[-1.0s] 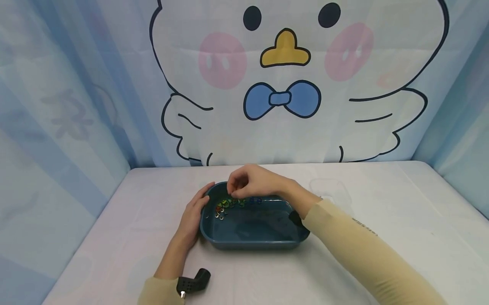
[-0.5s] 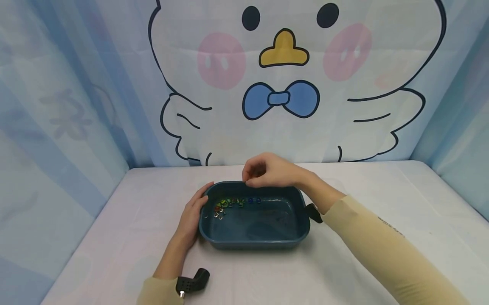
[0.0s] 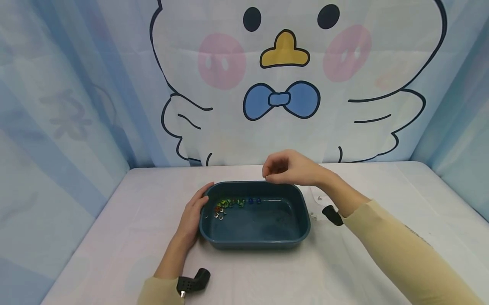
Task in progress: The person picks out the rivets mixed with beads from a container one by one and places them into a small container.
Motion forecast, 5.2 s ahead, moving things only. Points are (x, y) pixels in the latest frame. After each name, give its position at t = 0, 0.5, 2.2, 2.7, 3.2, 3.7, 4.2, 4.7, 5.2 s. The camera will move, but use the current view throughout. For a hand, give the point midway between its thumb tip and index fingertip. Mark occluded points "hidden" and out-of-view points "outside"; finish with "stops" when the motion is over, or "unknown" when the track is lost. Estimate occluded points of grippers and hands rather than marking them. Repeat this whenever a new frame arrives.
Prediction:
small silver rivet: (265, 179) (286, 176) (321, 183) hidden hidden hidden hidden hidden hidden
right hand: (267, 179) (287, 176) (321, 182) (310, 177) (298, 173) (279, 171) (260, 168) (244, 169) (230, 179)

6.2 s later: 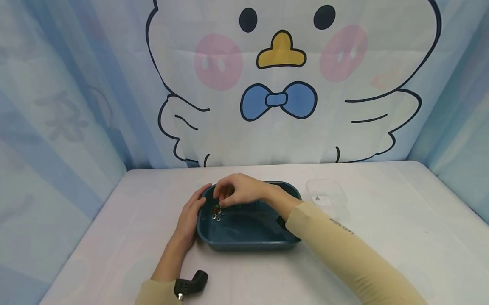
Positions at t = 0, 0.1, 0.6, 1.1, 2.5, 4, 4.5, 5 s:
right hand: (220, 201) (220, 202) (221, 210) (222, 213) (229, 218) (232, 220) (231, 220) (229, 215)

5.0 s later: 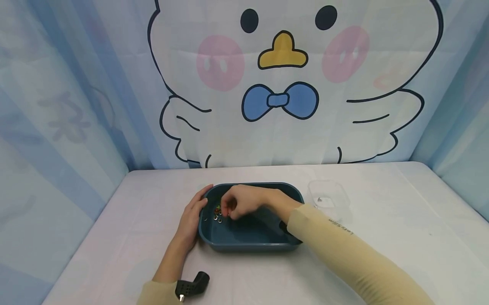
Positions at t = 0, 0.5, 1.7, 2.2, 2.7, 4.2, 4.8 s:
small silver rivet: (228, 217) (227, 210) (242, 186) (258, 181) (278, 175) (323, 183) hidden
right hand: (231, 215) (230, 208) (244, 187) (260, 181) (279, 176) (324, 184) (323, 182)

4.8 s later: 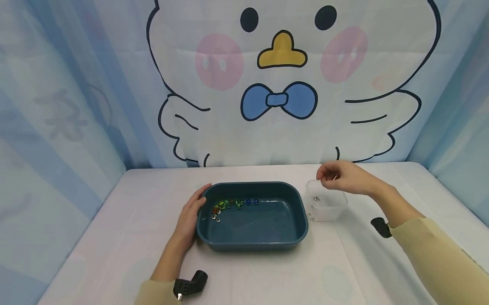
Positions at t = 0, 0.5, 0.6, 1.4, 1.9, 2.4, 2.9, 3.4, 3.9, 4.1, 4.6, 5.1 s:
right hand: (322, 182) (317, 175) (315, 174) (290, 167) (278, 167) (265, 168) (253, 169) (242, 172) (232, 177) (230, 180) (223, 188) (221, 195)

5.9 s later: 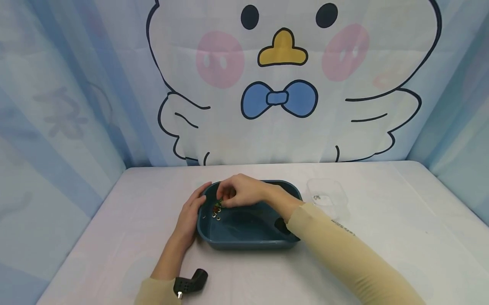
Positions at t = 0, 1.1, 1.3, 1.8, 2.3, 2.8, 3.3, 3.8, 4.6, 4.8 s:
right hand: (223, 202) (220, 209) (219, 211) (219, 215) (220, 218) (221, 221) (221, 222) (221, 219) (223, 210) (223, 207)

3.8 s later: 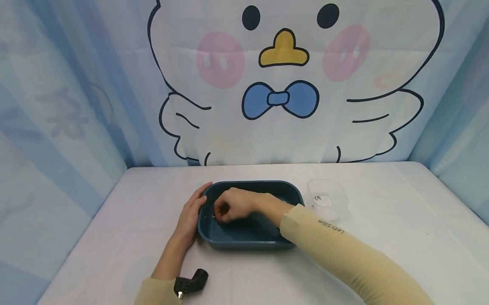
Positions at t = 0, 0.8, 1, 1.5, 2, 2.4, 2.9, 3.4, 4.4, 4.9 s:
small silver rivet: (219, 220) (219, 213) (220, 209) (221, 200) (230, 193) (241, 182) (256, 174) (280, 167) (310, 174) (317, 181)
right hand: (222, 219) (223, 211) (223, 207) (226, 199) (233, 191) (244, 182) (259, 173) (282, 168) (311, 175) (318, 181)

